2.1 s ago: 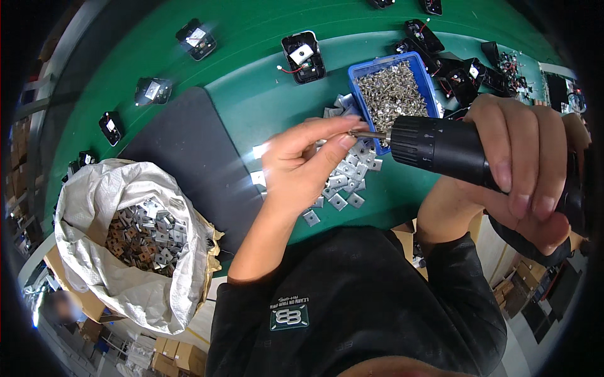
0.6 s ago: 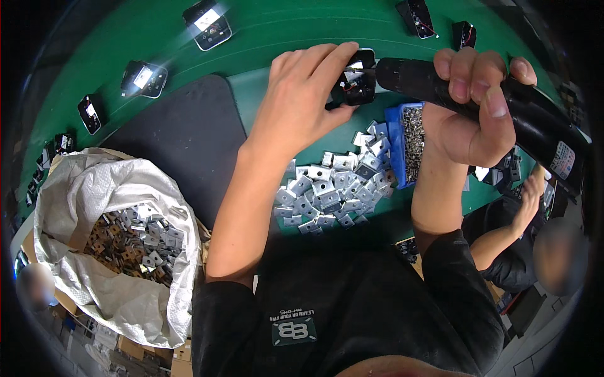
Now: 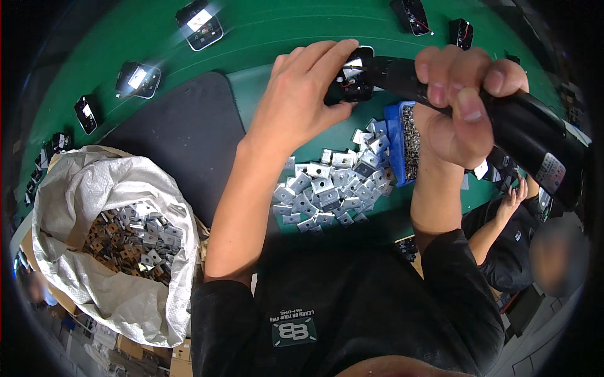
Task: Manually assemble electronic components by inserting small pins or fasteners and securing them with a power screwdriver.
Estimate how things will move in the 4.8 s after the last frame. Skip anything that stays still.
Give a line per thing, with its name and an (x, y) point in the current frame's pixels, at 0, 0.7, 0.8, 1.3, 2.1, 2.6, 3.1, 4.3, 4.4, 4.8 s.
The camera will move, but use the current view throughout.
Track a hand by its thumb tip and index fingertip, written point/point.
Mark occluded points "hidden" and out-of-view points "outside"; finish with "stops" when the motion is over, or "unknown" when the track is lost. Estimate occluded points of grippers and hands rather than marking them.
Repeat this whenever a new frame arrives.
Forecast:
black power screwdriver: (486, 108) (529, 187) (527, 189) (519, 153) (514, 178) (514, 182) (513, 179) (504, 226) stops
black plastic housing with wires: (351, 75) (336, 28) (332, 12) (280, 11) stops
square metal plate with hole: hidden hidden hidden hidden hidden (336, 154) (341, 76) (351, 80) stops
left hand: (345, 99)/(355, 45) (335, 46)/outside (332, 31)/outside (409, 50)/outside (355, 123)/(372, 77) (335, 155)/(330, 146) (340, 84)/(334, 74) (394, 170)/(410, 160) (392, 170)/(406, 160) (398, 174)/(400, 163)
right hand: (467, 106)/(499, 78) (549, 206)/(573, 191) (542, 199)/(565, 176) (501, 137)/(523, 112) (533, 195)/(556, 162) (532, 200)/(557, 166) (533, 205)/(556, 177) (532, 280)/(560, 249) (532, 281)/(560, 249) (533, 286)/(561, 250)

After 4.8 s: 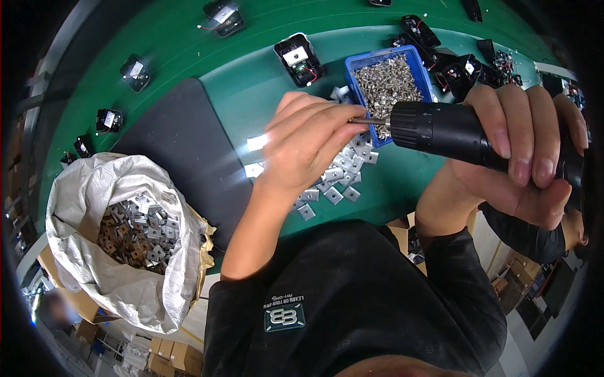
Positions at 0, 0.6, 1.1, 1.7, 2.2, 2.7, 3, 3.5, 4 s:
black power screwdriver: (481, 137) (433, 55) (388, 20) (381, 23) (497, 69) (403, 188) (417, 172) (500, 145) (485, 137)
black plastic housing with wires: (298, 60) (298, 60) (307, 65) (304, 67) (261, 32) (238, 35) stops
black plastic housing with wires: hidden hidden hidden hidden hidden (453, 83) (451, 81) (360, 34) (279, 81)
square metal plate with hole: (295, 56) (295, 56) (303, 57) (301, 58) (260, 28) (233, 37) stops
left hand: (362, 129)/(356, 114) (313, 98)/(289, 23) (308, 88)/(299, 38) (306, 90)/(300, 38) (277, 47)/(254, 6) (442, 124)/(433, 96) (445, 117)/(436, 101) (342, 40)/(336, 31) (278, 99)/(265, 89)
right hand: (556, 207)/(572, 137) (496, 90)/(503, 28) (410, 24)/outside (369, 34)/outside (420, 62)/(448, 10) (399, 281)/(377, 227) (420, 270)/(388, 215) (458, 249)/(420, 179) (501, 180)/(468, 81)

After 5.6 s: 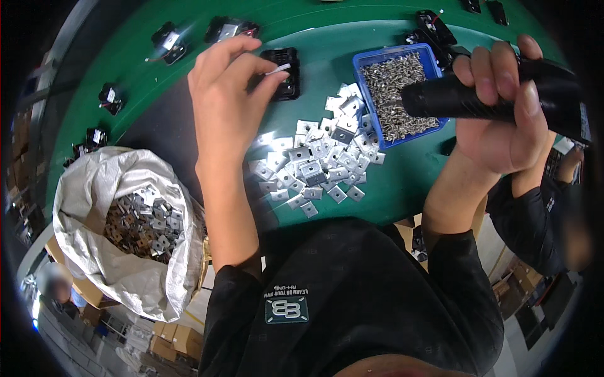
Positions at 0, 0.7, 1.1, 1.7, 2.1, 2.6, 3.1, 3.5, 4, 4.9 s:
black power screwdriver: (495, 97) (473, 56) (488, 76) (506, 113) (512, 122) (512, 123) (524, 135) (527, 139) (514, 159) (488, 172)
left hand: (279, 78)/(269, 70) (285, 74)/(278, 63) (280, 74)/(271, 48) (390, 99)/(391, 87) (389, 96)/(387, 87) (390, 102)/(391, 90) (393, 104)/(393, 96) (403, 98)/(402, 94) (362, 147)/(365, 140) (336, 148)/(339, 130)
right hand: (533, 111)/(517, 36) (486, 52)/outside (536, 88)/(526, 29) unknown

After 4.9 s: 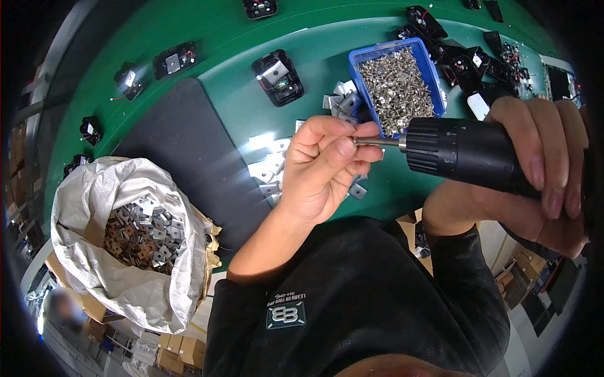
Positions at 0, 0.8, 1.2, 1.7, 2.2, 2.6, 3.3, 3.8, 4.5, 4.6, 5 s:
black power screwdriver: (491, 156) (461, 96) (393, 36) (389, 36) (392, 38) (411, 69) (432, 102) (420, 119) (370, 64) (364, 63) (372, 69)
black plastic housing with wires: (277, 77) (277, 77) (292, 82) (294, 82) (296, 80) (279, 80) (279, 80) (279, 80) (300, 84) stops
square metal plate with hole: (275, 72) (275, 72) (288, 75) (291, 74) (292, 75) (279, 76) (279, 76) (279, 76) (296, 79) stops
left hand: (336, 144)/(338, 125) (291, 113)/(248, 42) (306, 106)/(283, 51) (308, 110)/(289, 52) (314, 115)/(289, 51) (308, 109)/(287, 78) (306, 111)/(294, 94) (312, 120)/(297, 97) (313, 125)/(285, 59) (313, 123)/(285, 60) (316, 116)/(291, 59)

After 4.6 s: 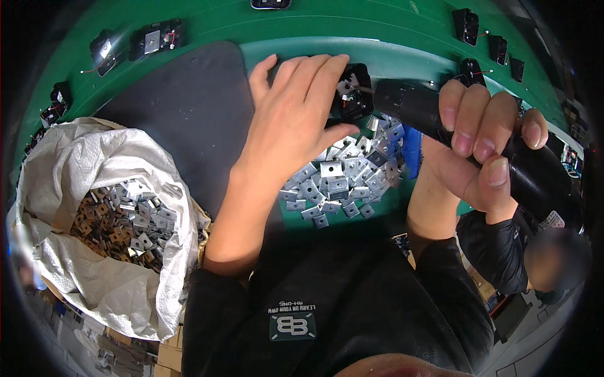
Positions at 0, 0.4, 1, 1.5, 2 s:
black power screwdriver: (477, 135) (479, 142) (487, 141) (470, 140) (485, 109)
black plastic housing with wires: (352, 91) (354, 92) (346, 88) (344, 88) (348, 78)
square metal plate with hole: (348, 84) (354, 84) (346, 79) (345, 78) (347, 69)
left hand: (346, 131)/(346, 60) (351, 125)/(353, 62) (346, 113)/(348, 49) (346, 114)/(349, 49) (347, 107)/(347, 47)
right hand: (490, 181)/(539, 140) (474, 175)/(513, 158) (465, 143)/(512, 97) (431, 138)/(484, 114) (429, 101)/(471, 50)

